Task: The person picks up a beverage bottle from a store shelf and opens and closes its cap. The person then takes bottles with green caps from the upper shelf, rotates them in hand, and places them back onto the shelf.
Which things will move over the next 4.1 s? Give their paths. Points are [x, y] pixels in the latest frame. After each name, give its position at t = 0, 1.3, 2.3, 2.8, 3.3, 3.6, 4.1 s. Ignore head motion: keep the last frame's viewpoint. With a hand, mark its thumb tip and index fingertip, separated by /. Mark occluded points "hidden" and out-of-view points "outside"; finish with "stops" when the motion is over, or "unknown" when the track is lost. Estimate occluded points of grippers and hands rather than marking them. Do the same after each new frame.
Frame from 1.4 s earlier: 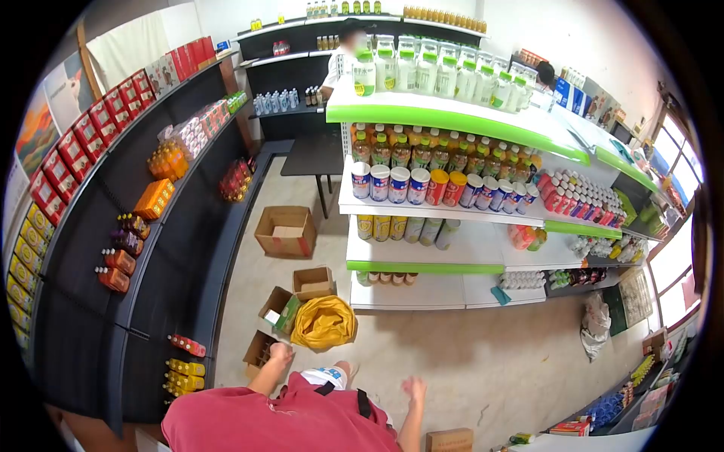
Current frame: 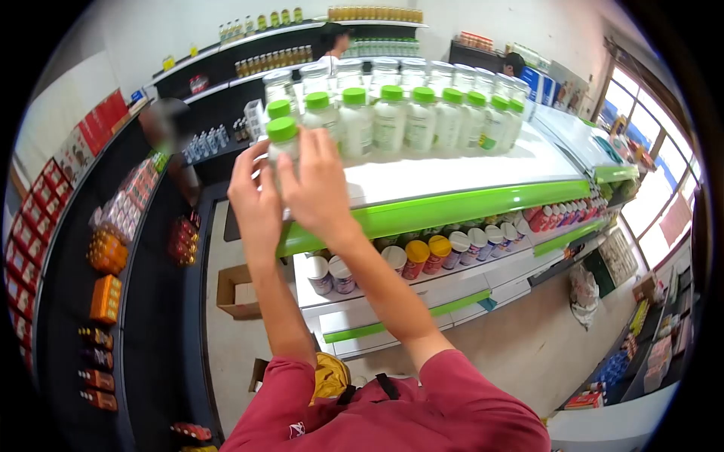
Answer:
white bottle with green cap: [284, 147] [478, 296] [415, 424] outside hidden hidden hidden
left hand: [266, 163]/[266, 143] [492, 294]/[498, 255] outside/[458, 435] unknown
right hand: [284, 158]/[298, 130] [498, 297]/[498, 269] outside/[451, 438] unknown

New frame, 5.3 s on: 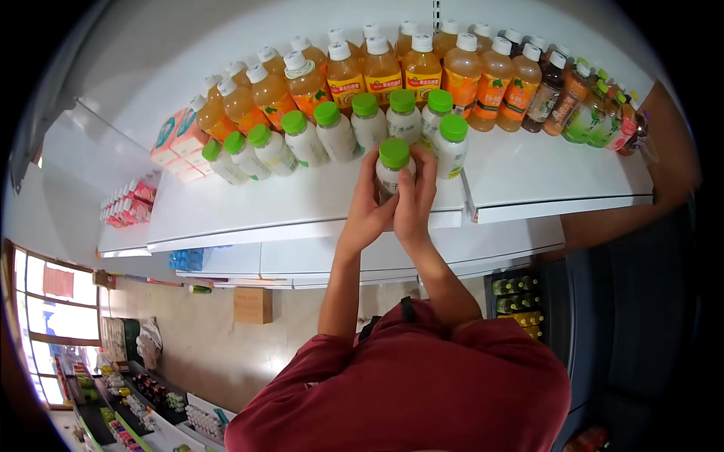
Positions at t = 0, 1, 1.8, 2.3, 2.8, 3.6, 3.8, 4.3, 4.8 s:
white bottle with green cap: [393, 169] [407, 145] [403, 148] hidden hidden hidden hidden hidden hidden
left hand: [399, 190]/[383, 144] [417, 166]/[388, 140] [403, 180]/[372, 150] unknown
right hand: [402, 171]/[405, 146] [451, 188]/[465, 164] [473, 203]/[490, 178] unknown

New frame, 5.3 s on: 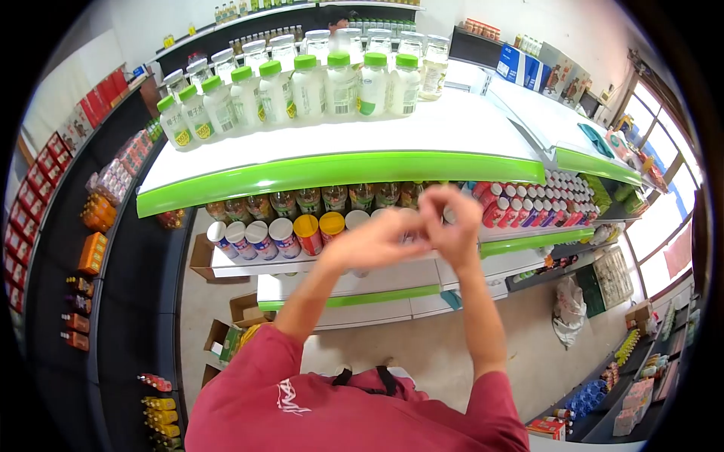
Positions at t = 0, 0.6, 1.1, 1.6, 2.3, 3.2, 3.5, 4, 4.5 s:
white bottle with green cap: [404, 87] [396, 81] [401, 87] [473, 213] [503, 255] [443, 256] [410, 272] [324, 287] [374, 376]
left hand: [427, 248]/[434, 236] [411, 108]/[399, 71] [407, 96]/[407, 74] [513, 218]/[504, 170] [533, 256]/[532, 220] [442, 266]/[448, 221] [376, 288]/[387, 243] [271, 290]/[289, 259] [324, 392]/[362, 374]
right hand: [423, 199]/[427, 198] [409, 83]/[422, 67] [410, 96]/[422, 77] [504, 232]/[502, 180] [539, 257]/[527, 226] [451, 264]/[445, 228] [390, 288]/[391, 245] [287, 294]/[297, 267] [338, 398]/[363, 375]

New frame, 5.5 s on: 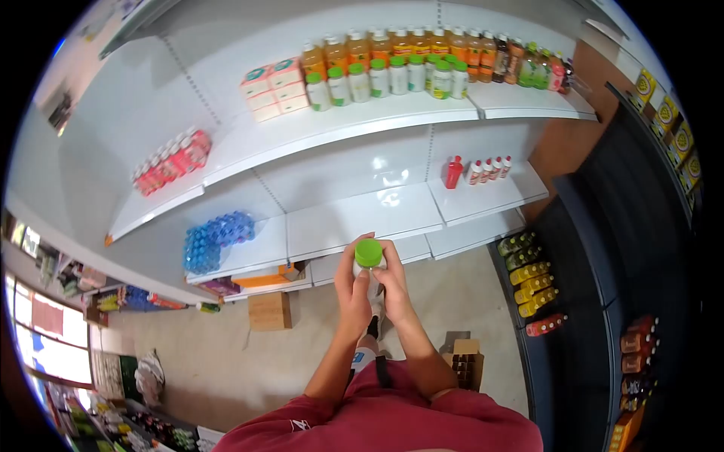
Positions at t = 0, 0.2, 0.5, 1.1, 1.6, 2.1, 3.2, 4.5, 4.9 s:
white bottle with green cap: [369, 261] [395, 215] [400, 137] [427, 94] [423, 84] [421, 79] [423, 75] hidden hidden
left hand: [366, 272]/[368, 239] [393, 223]/[398, 195] [397, 140]/[399, 116] [425, 96]/[422, 84] [424, 93]/[413, 76] [428, 93]/[409, 75] [425, 99]/[418, 94] [370, 393]/[374, 389] [301, 399]/[305, 394]
right hand: [376, 270]/[368, 245] [403, 225]/[399, 205] [406, 144]/[405, 129] [429, 96]/[433, 87] [424, 83]/[427, 77] [432, 99]/[431, 83] [447, 111]/[445, 103] [329, 340]/[330, 336] [296, 351]/[296, 348]

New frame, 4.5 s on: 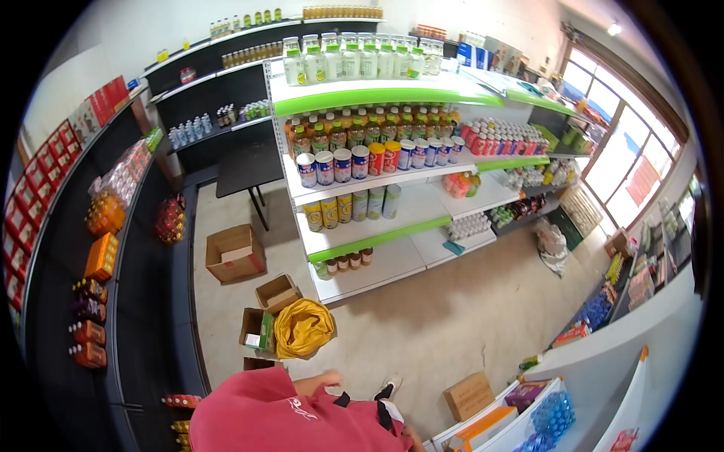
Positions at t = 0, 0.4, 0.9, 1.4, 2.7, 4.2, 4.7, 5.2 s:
white bottle with green cap: [415, 63] [415, 63] [415, 63] [415, 63] [447, 61] [441, 157] [247, 366] outside
left hand: [345, 380]/[342, 383] [410, 359]/[408, 363] [397, 302]/[392, 306] [438, 73]/[438, 70] [440, 59]/[438, 50] [453, 159]/[430, 141] [267, 371]/[227, 360] outside
right hand: [397, 420]/[397, 423] [428, 398]/[429, 400] [442, 355]/[443, 354] [456, 75]/[453, 79] [450, 61]/[448, 54] [452, 154]/[422, 149] [262, 352]/[227, 362] outside

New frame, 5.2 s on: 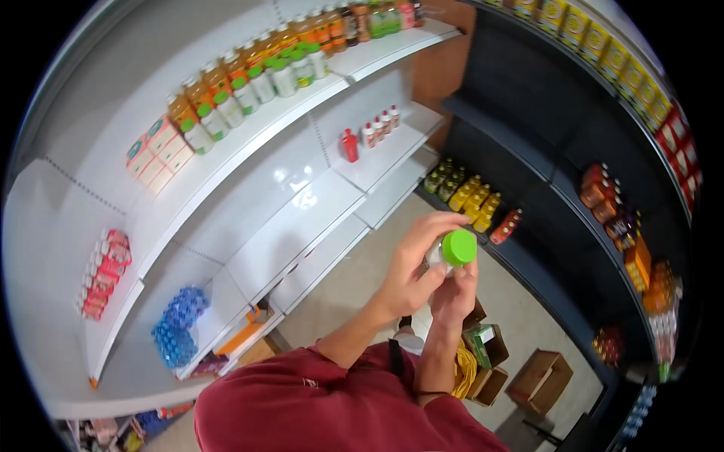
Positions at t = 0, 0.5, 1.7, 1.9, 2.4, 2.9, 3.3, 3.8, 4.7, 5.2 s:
white bottle with green cap: [450, 252] [501, 145] [270, 95] [266, 95] [263, 94] [264, 88] [264, 87] [264, 86] hidden hidden
left hand: [445, 271]/[460, 234] [500, 148]/[504, 123] [260, 95]/[263, 84] [257, 94]/[259, 86] [258, 100]/[252, 88] [264, 101]/[253, 92] [265, 104]/[256, 94] [264, 105]/[256, 96] [230, 102]/[215, 88] [250, 343]/[187, 394]
right hand: [457, 270]/[452, 230] [512, 157]/[495, 133] [275, 106]/[268, 88] [271, 104]/[266, 87] [267, 102]/[264, 84] [270, 101]/[273, 85] [272, 99]/[271, 86] [278, 98]/[279, 90] [475, 301]/[480, 298] [417, 442]/[422, 441]

